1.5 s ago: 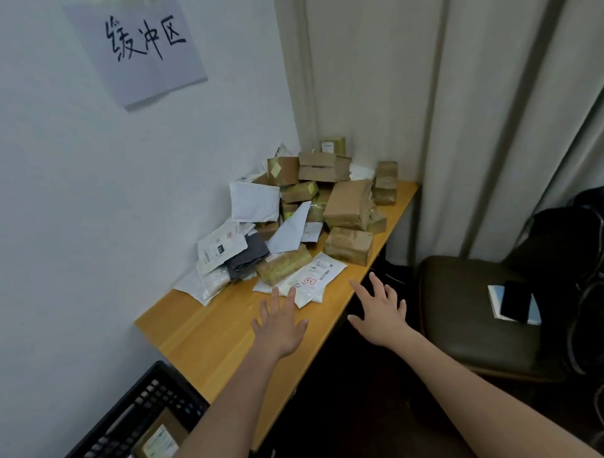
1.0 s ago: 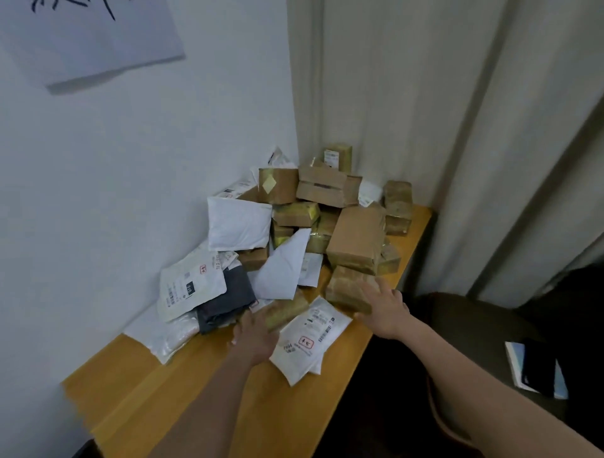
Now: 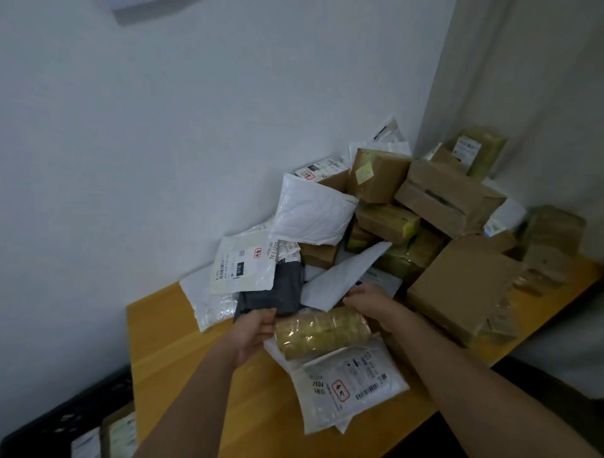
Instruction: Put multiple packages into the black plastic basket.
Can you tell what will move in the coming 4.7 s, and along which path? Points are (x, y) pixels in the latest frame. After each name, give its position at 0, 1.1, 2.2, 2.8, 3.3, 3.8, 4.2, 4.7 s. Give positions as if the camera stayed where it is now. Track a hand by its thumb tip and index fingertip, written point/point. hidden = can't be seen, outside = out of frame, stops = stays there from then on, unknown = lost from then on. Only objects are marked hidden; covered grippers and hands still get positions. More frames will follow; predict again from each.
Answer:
taped brown cardboard box labeled 060: (321, 333) (261, 203) (257, 176) (272, 206) (197, 310) outside outside outside
left hand: (277, 312)/(282, 320) (223, 210)/(200, 219) (251, 213)/(250, 209) (266, 238)/(244, 223) (186, 358)/(186, 337) outside outside outside
right hand: (342, 300)/(341, 300) (313, 204)/(294, 180) (284, 184)/(275, 192) (302, 224)/(295, 226) (227, 328)/(226, 284) outside outside outside

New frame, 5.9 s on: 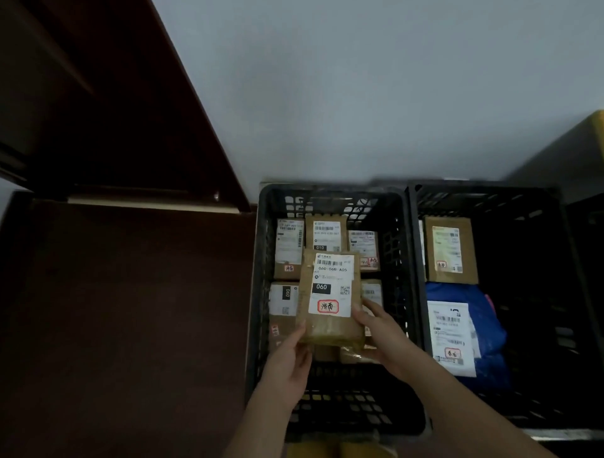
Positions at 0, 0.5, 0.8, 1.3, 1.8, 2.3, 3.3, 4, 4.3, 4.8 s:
taped brown cardboard box labeled 060: (331, 297) (315, 251) (360, 246) (365, 246) stops
left hand: (311, 326)/(308, 326) (300, 280)/(288, 276) (340, 276)/(338, 264) (340, 295)/(347, 271) (342, 295)/(326, 270) (384, 331)/(353, 274) outside outside outside outside
right hand: (350, 305)/(355, 297) (333, 263)/(339, 251) (371, 270)/(376, 247) (370, 293)/(368, 259) (379, 302)/(383, 261) (452, 371)/(459, 309) unknown

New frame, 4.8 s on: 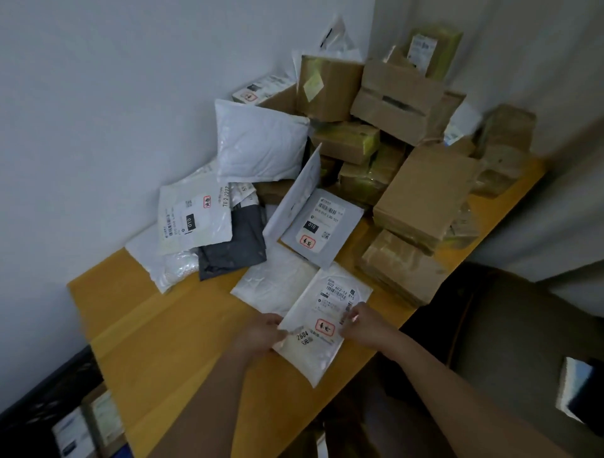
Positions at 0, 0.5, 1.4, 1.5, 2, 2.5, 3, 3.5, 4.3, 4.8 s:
narrow white mailer marked 2604: (323, 322) (257, 344) outside outside outside outside outside outside stops
long white padded mailer labeled 010: (274, 281) (274, 281) (274, 281) (274, 281) (274, 281) (274, 281) (274, 281) (274, 281) (274, 281) (245, 320)
left hand: (286, 331)/(287, 328) (228, 396)/(222, 385) outside outside outside outside outside outside/(43, 447) (255, 364)/(238, 331) (218, 369)/(200, 354)
right hand: (340, 329)/(344, 317) (278, 359)/(289, 357) outside/(58, 428) outside outside outside outside outside/(86, 430) (315, 343)/(298, 312) (267, 365)/(247, 347)

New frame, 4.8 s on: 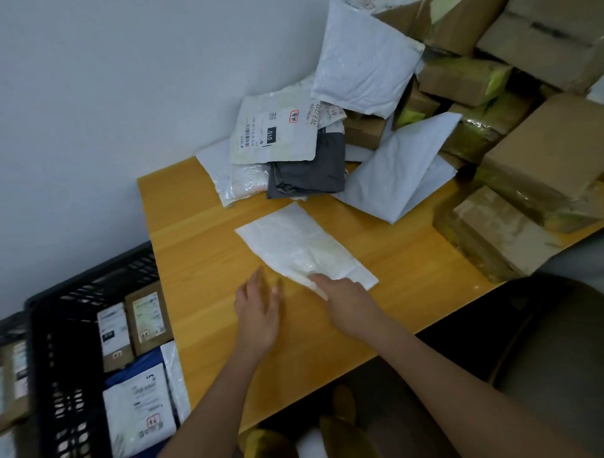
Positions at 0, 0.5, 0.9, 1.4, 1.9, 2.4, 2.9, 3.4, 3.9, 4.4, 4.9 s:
long white padded mailer labeled 010: (305, 250) (241, 291) (241, 301) (250, 300) (249, 302) (180, 305) (78, 379) (142, 420) (152, 416) (128, 407) (128, 407)
left hand: (274, 286)/(256, 269) (209, 323)/(213, 313) (210, 336)/(211, 327) (175, 333)/(172, 360) (193, 342)/(195, 339) (116, 359)/(119, 342) (36, 448)/(45, 432) (109, 457)/(116, 449) (137, 446)/(148, 429) (99, 385)/(75, 346) (213, 272)/(196, 229)
right hand: (327, 294)/(307, 273) (287, 310)/(274, 300) (285, 313)/(280, 303) (287, 264)/(292, 235) (283, 301)/(289, 269) (244, 279)/(239, 261) (123, 347)/(120, 330) (175, 411)/(177, 379) (194, 417)/(172, 401) (147, 366)/(99, 339) (278, 260)/(254, 219)

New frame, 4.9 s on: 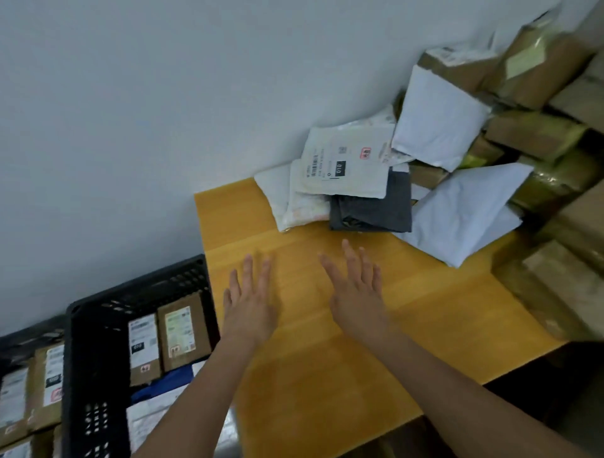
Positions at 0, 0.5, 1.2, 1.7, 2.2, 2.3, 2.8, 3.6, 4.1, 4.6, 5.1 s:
square white mailer marked 78-2-2217: (344, 161) (344, 161) (334, 218) (326, 247) (243, 326) (204, 380) outside outside outside outside outside
left hand: (274, 299)/(263, 254) (340, 244)/(321, 202) (323, 239)/(307, 228) (294, 270)/(294, 249) (194, 373)/(197, 368) (148, 435)/(147, 435) outside outside outside outside outside
right hand: (342, 294)/(323, 250) (373, 215)/(373, 182) (380, 236)/(375, 241) (362, 232)/(350, 222) (277, 319)/(262, 307) (246, 369)/(224, 365) outside outside outside outside outside

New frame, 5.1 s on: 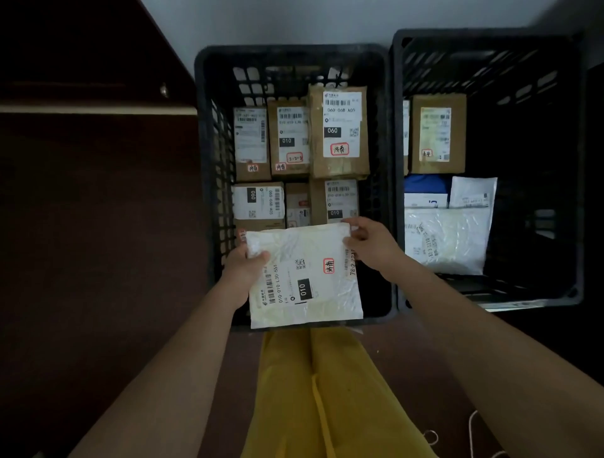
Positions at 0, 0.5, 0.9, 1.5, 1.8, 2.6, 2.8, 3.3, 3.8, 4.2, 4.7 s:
square white mailer marked 78-2-2217: (304, 275) (297, 261) (301, 285) (308, 295) (312, 321) hidden hidden hidden hidden hidden hidden
left hand: (266, 254)/(268, 249) (260, 246)/(260, 239) (263, 295)/(270, 294) (283, 267)/(276, 266) (316, 263)/(300, 217) outside outside outside outside outside outside
right hand: (347, 240)/(340, 225) (347, 237)/(342, 230) (343, 280)/(330, 280) (338, 274)/(333, 258) (363, 286)/(384, 223) outside outside outside outside outside outside

